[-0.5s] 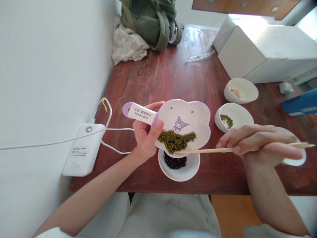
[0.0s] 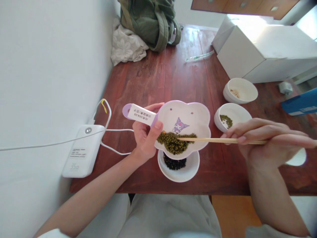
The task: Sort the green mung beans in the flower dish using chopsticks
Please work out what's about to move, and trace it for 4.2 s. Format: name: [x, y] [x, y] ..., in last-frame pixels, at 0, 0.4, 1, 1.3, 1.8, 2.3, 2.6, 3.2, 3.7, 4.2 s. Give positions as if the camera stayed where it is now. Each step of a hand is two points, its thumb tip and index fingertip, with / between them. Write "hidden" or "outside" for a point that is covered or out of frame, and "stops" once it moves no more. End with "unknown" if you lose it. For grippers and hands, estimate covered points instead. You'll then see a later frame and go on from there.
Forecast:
wooden chopsticks: [247, 141] [231, 140] [239, 143] [244, 143] [244, 144] [243, 145] [244, 143] stops
right hand: [314, 140]/[243, 146] [281, 126]/[233, 143] [304, 133]/[237, 147] outside/[238, 147] [304, 131]/[239, 149] [304, 141]/[236, 152] [314, 135]/[239, 148] [307, 133]/[239, 151] [316, 132]/[241, 149] [316, 137]/[239, 148]

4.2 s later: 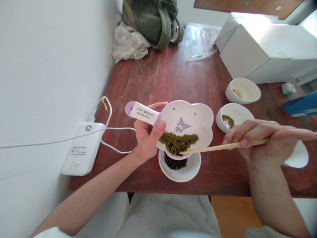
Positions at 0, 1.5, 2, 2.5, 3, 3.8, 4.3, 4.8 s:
wooden chopsticks: [248, 143] [239, 141] [237, 142] [241, 142] [242, 142] [248, 147] [251, 144] [250, 150]
right hand: outside/[242, 149] [288, 127]/[236, 145] [290, 130]/[236, 146] [299, 133]/[236, 147] [293, 127]/[240, 146] [293, 145]/[236, 152] outside/[262, 150] outside/[258, 155]

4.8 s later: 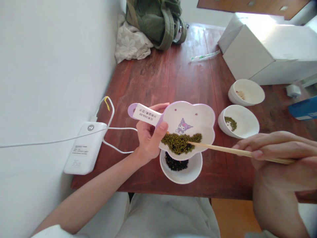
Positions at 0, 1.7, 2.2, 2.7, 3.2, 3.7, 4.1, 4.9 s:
purple and white flower dish: [186, 130] [187, 133] [188, 134] [188, 134] [187, 134] [188, 134] [187, 135] [186, 138]
wooden chopsticks: [253, 154] [251, 161] [255, 157] [250, 151] [251, 157] [254, 152] [250, 151] [246, 154]
right hand: outside/[261, 159] outside/[242, 167] outside/[246, 161] [311, 146]/[242, 154] outside/[251, 162] outside/[255, 159] [315, 143]/[246, 156] [306, 142]/[243, 155]

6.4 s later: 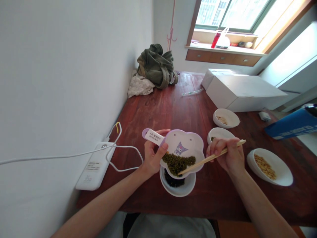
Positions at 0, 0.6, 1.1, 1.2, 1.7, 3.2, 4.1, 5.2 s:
wooden chopsticks: [212, 157] [212, 158] [219, 159] [221, 161] [219, 158] [213, 156] [212, 158] [216, 158]
right hand: [235, 138]/[216, 157] [236, 138]/[217, 157] [241, 151]/[217, 162] [253, 153]/[222, 164] [240, 146]/[216, 160] [234, 139]/[215, 156] [235, 140]/[215, 158] [240, 144]/[218, 160]

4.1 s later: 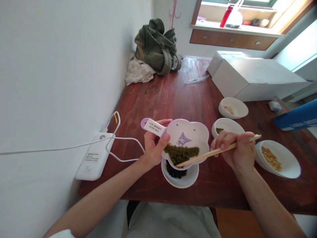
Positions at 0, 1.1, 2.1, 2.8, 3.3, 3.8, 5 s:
wooden chopsticks: [219, 151] [224, 151] [228, 151] [224, 147] [225, 148] [227, 148] [220, 148]
right hand: [249, 132]/[223, 151] [255, 136]/[225, 153] [254, 135]/[227, 152] [248, 130]/[225, 149] [253, 129]/[228, 149] [252, 133]/[226, 150] [247, 130]/[224, 150]

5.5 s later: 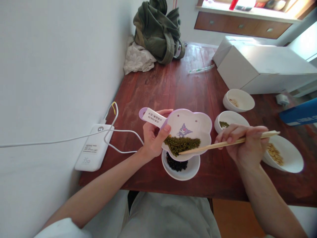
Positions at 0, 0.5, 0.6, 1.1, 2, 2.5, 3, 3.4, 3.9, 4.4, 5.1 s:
wooden chopsticks: [229, 143] [228, 143] [226, 144] [226, 143] [230, 146] [233, 144] [237, 145] [234, 147] [238, 145] [239, 144] [236, 141]
right hand: [261, 127]/[229, 145] [255, 128]/[226, 145] [254, 127]/[227, 145] [256, 124]/[228, 144] [271, 137]/[230, 148] [278, 132]/[234, 148] [281, 136]/[234, 150] [270, 133]/[231, 149] [274, 132]/[233, 147] [276, 132]/[236, 148] [277, 125]/[236, 143]

